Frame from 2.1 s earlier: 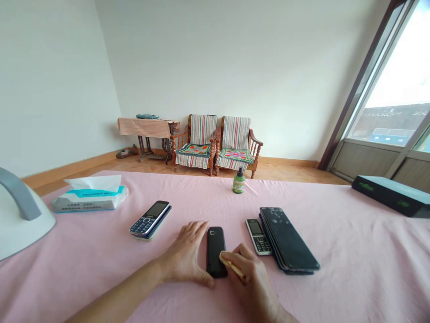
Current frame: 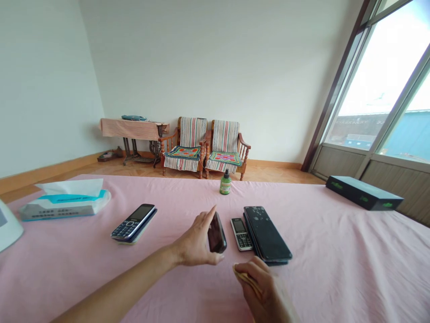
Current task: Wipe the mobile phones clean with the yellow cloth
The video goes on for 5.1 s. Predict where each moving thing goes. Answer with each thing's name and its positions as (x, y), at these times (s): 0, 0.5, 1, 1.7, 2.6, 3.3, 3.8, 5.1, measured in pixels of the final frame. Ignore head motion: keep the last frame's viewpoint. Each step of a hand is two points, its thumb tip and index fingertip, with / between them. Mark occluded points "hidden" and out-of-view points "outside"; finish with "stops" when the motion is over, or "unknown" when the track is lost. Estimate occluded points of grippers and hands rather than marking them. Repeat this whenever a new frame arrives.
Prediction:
yellow cloth: (247, 280) (280, 231) (274, 231) (274, 233) (210, 241) (213, 242) (215, 243) (211, 250)
small black touchscreen phone with silver rim: (216, 233) (245, 231) (245, 231) (244, 229) (241, 232) stops
dark blue keypad phone: (133, 222) (133, 222) (133, 222) (133, 222) (138, 219) (172, 232) (179, 245) (205, 264)
left hand: (219, 261)/(219, 207) (252, 259)/(245, 210) (252, 257)/(246, 207) (248, 251)/(241, 220) (149, 219)/(140, 216) (177, 236)/(181, 215) (187, 251)/(187, 223) (205, 306)/(206, 231)
right hand: (240, 276)/(233, 277) (278, 226)/(272, 223) (274, 232)/(265, 224) (274, 233)/(265, 226) (215, 258)/(207, 247) (218, 257)/(208, 248) (219, 256)/(209, 249) (218, 256)/(209, 263)

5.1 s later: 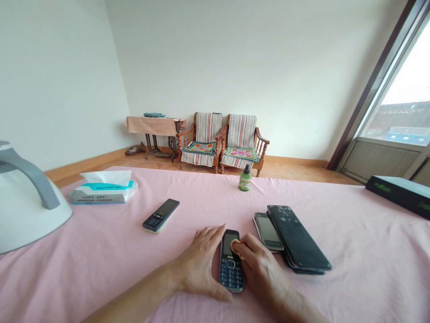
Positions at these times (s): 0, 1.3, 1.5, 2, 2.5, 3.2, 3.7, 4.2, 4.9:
yellow cloth: (234, 246) (229, 237) (227, 232) (229, 237) (228, 233) (231, 248) (227, 250) (224, 242) (222, 253)
left hand: (232, 303)/(228, 227) (232, 301)/(228, 234) (231, 300)/(228, 235) (231, 298)/(228, 235) (232, 300)/(228, 236) (229, 304)/(229, 235) (229, 302)/(228, 236) (229, 300)/(228, 236) (225, 288)/(223, 234)
right hand: (242, 254)/(233, 259) (235, 240)/(228, 247) (235, 238)/(225, 241) (236, 240)/(227, 244) (236, 239)/(226, 242) (243, 254)/(233, 264) (238, 253)/(224, 258) (235, 250)/(222, 254) (235, 259)/(223, 265)

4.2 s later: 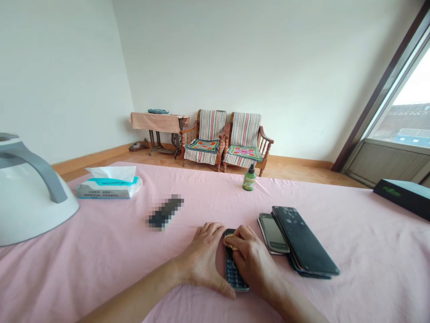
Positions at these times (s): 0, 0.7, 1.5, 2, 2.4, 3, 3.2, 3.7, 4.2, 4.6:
yellow cloth: (228, 242) (227, 253) (239, 241) (239, 242) (238, 239) (227, 229) (233, 229) (231, 230) (224, 232) (228, 229)
dark blue keypad phone: (233, 261) (232, 260) (235, 259) (234, 255) (234, 252) stops
left hand: (233, 300)/(232, 236) (229, 288)/(227, 234) (240, 296)/(230, 234) (235, 293)/(227, 233) (233, 288)/(227, 230) (230, 286)/(227, 234) (229, 286)/(227, 233) (230, 284)/(226, 234) stops
right hand: (239, 250)/(226, 253) (239, 259)/(227, 264) (246, 249)/(236, 252) (247, 249)/(239, 256) (246, 246)/(239, 252) (235, 233)/(226, 238) (239, 233)/(231, 238) (235, 232)/(229, 237) stops

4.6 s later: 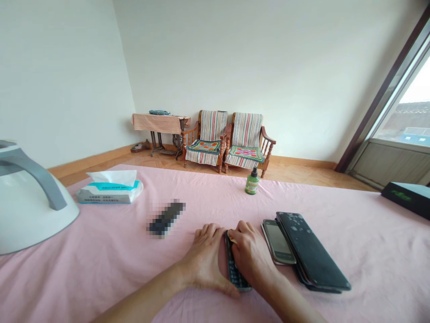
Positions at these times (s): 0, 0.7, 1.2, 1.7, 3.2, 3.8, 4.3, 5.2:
yellow cloth: (231, 237) (233, 250) (237, 262) (237, 259) (243, 252) (240, 263) (241, 263) (247, 263)
right hand: (237, 240)/(230, 244) (246, 262)/(238, 269) (247, 270)/(241, 281) (252, 267)/(245, 278) (256, 262)/(244, 264) (255, 272)/(246, 278) (255, 271)/(246, 281) (257, 271)/(251, 283)

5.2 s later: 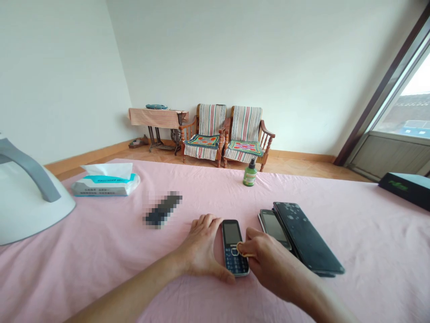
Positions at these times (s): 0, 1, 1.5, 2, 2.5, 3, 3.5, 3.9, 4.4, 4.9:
yellow cloth: (243, 250) (246, 244) (244, 253) (244, 260) (244, 263) (234, 261) (240, 259) stops
right hand: (252, 257)/(246, 269) (258, 248)/(252, 262) (256, 262)/(249, 273) (259, 267)/(253, 279) (260, 270)/(253, 282) (252, 270)/(247, 282) (253, 268)/(256, 278) stops

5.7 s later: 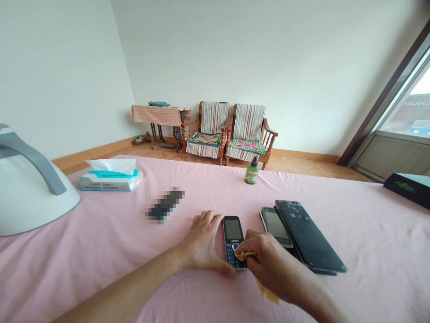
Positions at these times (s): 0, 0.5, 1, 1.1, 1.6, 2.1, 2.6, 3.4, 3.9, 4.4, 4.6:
yellow cloth: (241, 255) (235, 252) (238, 256) (236, 254) (233, 244) (237, 251) (234, 247) (234, 246) (242, 248) stops
right hand: (255, 262)/(258, 271) (249, 261)/(248, 272) (250, 259)/(246, 272) (247, 257)/(243, 271) (246, 255)/(241, 265) (248, 257)/(246, 270) (249, 254)/(241, 266) (247, 254)/(239, 262) (254, 256)/(244, 262) (252, 255)/(247, 266) (253, 257)/(247, 264)

